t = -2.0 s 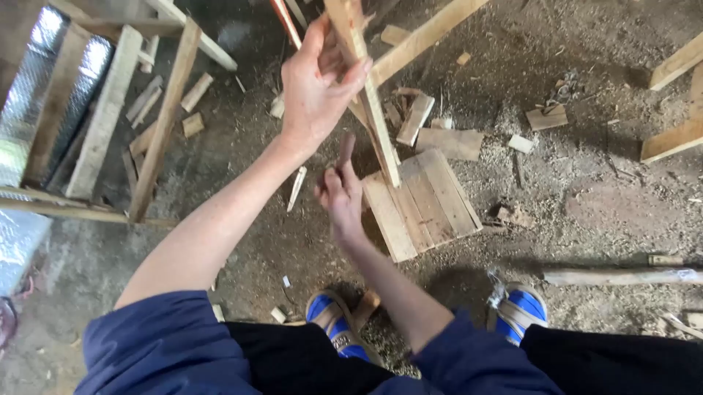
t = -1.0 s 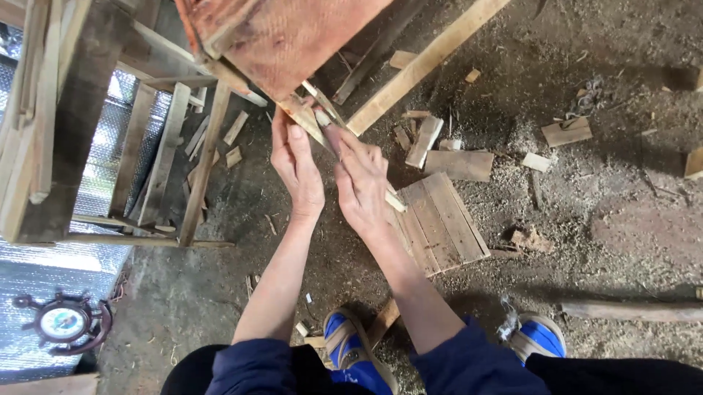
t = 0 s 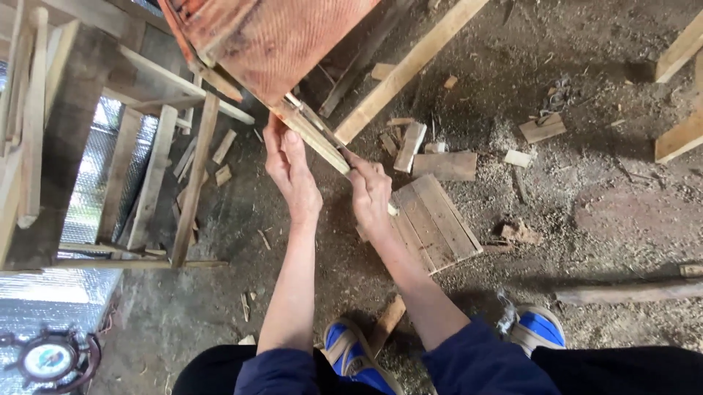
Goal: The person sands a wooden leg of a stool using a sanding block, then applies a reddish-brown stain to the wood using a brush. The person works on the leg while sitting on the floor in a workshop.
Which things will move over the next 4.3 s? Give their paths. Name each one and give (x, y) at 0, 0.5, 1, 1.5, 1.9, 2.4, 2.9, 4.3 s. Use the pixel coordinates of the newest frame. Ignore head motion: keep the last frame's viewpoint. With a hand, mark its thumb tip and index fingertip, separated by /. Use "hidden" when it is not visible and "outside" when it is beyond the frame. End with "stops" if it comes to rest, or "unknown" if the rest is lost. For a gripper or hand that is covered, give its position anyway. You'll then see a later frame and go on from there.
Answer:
folded reddish-brown sandpaper: (347, 156) (329, 138) (322, 130) (355, 161) (355, 166) (323, 134) (359, 172) (381, 209)
left hand: (294, 135)/(283, 106) (296, 137)/(286, 109) (304, 138)/(289, 109) (312, 137)/(287, 110) (315, 135)/(287, 108) (286, 146)/(281, 112) (313, 139)/(285, 113) (313, 128)/(282, 102)
right hand: (355, 174)/(344, 156) (336, 162)/(323, 137) (336, 159)/(317, 133) (360, 181)/(354, 163) (367, 193)/(354, 161) (334, 164)/(328, 135) (373, 174)/(359, 166) (390, 204)/(382, 195)

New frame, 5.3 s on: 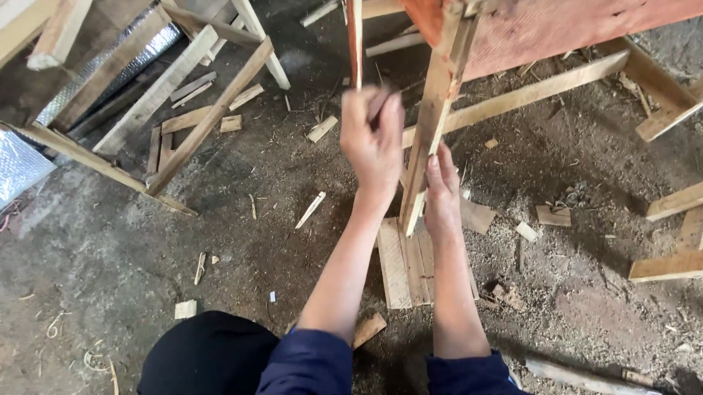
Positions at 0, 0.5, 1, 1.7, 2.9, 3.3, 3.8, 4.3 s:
folded reddish-brown sandpaper: (377, 105) hidden hidden (418, 193) (418, 172) (399, 225) (401, 223) (412, 199)
left hand: (402, 100)/(397, 97) (432, 103)/(439, 71) (466, 136)/(454, 100) (412, 193)/(420, 173) (422, 191)/(420, 167) (396, 235)/(400, 212) (399, 245)/(398, 222) (421, 218)/(419, 196)
right hand: (432, 160)/(427, 139) (419, 169)/(423, 147) (459, 167)/(442, 143) (472, 166)/(446, 148) (445, 163)/(434, 146) (453, 164)/(434, 147) (455, 162)/(437, 147) (476, 163)/(450, 153)

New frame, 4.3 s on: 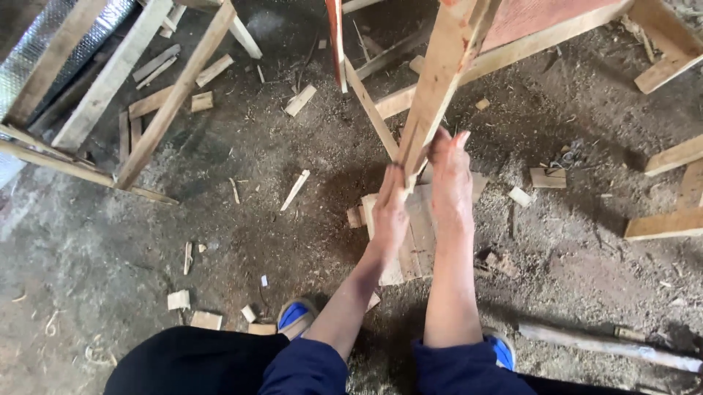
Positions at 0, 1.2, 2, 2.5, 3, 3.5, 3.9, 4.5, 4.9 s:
folded reddish-brown sandpaper: (397, 168) (393, 183) (402, 167) (389, 183) (387, 193) (407, 137) (412, 130) (434, 21) (451, 24)
left hand: (407, 187)/(403, 164) (395, 207)/(396, 178) (411, 200)/(406, 166) (393, 202)/(394, 178) (388, 207)/(390, 189) (406, 153)/(409, 119) (405, 145)/(404, 106) (437, 61)/(425, 15) (447, 73)/(451, 23)
right hand: (465, 126)/(436, 114) (455, 126)/(437, 106) (458, 136)/(434, 116) (457, 126)/(429, 109) (458, 125)/(425, 110) (462, 122)/(456, 96) (483, 124)/(473, 107) (411, 141)/(437, 96) (410, 142)/(437, 97)

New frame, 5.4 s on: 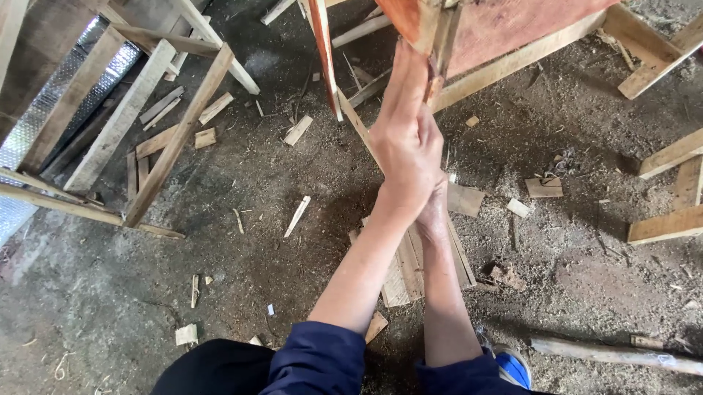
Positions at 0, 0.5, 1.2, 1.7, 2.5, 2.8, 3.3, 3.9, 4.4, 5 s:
folded reddish-brown sandpaper: hidden hidden (404, 135) (399, 162) (397, 172) (400, 153) (399, 167) (385, 201) (386, 194) (391, 209)
left hand: (421, 92)/(421, 55) (431, 103)/(427, 64) (413, 159)/(408, 131) (402, 182)/(400, 159) (398, 193)/(401, 170) (407, 180)/(407, 155) (409, 190)/(406, 168) (393, 220)/(381, 192) (392, 214)/(386, 191) (398, 225)/(392, 211)
right hand: (417, 200)/(434, 170) (396, 174)/(413, 142) (404, 186)/(414, 141) (436, 166)/(419, 135) (466, 160)/(427, 138) (458, 159)/(420, 134) (456, 160)/(417, 133) (450, 161)/(416, 138) stops

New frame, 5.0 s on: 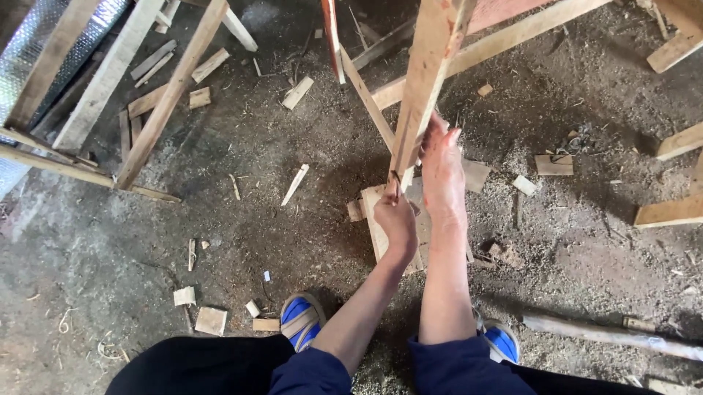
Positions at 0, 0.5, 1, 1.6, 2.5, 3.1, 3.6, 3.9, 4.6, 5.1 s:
folded reddish-brown sandpaper: (394, 183) (387, 201) (435, 157) (495, 130) (436, 114) (427, 96) (412, 134) (430, 118) (419, 139) (411, 188)
left hand: (401, 200)/(396, 185) (400, 213)/(400, 204) (430, 166)/(428, 144) (411, 103)/(402, 77) (407, 68)/(423, 67) (412, 72)/(427, 72) (412, 64)/(427, 74) (416, 65)/(431, 72) (406, 61)/(425, 70) (399, 61)/(419, 67)
right hand: (463, 134)/(428, 104) (457, 133)/(422, 106) (538, 121)/(521, 98) (499, 131)/(504, 133) (417, 130)/(423, 109) (415, 119)/(423, 96) (409, 150)/(416, 128) (415, 146)/(426, 122) (404, 170)/(410, 146) (408, 206)/(414, 190)

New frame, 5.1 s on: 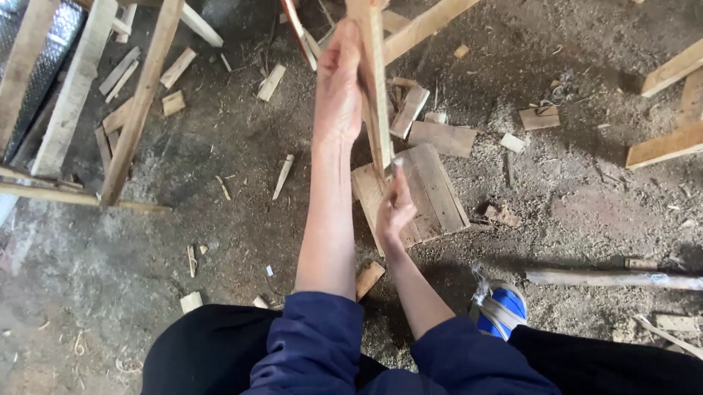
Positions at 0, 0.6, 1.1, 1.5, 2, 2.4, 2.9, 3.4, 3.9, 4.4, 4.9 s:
folded reddish-brown sandpaper: (393, 167) (377, 179) (384, 177) (381, 184) (387, 176) (380, 177) (389, 177) (383, 171) (390, 177) (383, 177) (379, 160)
left hand: (349, 35)/(373, 39) (361, 37)/(386, 29) (360, 36)/(387, 26) (367, 43)/(391, 31) (366, 40)/(389, 29) (365, 39)/(388, 29) (366, 40)/(387, 27) (364, 37)/(385, 24) (365, 41)/(388, 33) (358, 39)/(384, 26) (360, 33)/(384, 19)
right hand: (393, 186)/(397, 168) (388, 177)/(389, 170) (374, 181)/(390, 162) (379, 187)/(379, 184) (380, 182)/(376, 178) (374, 184)/(370, 180) (380, 186)/(376, 179) (376, 182)/(372, 175) (377, 181)/(377, 176) (374, 180)/(378, 175) (366, 169)/(363, 164)

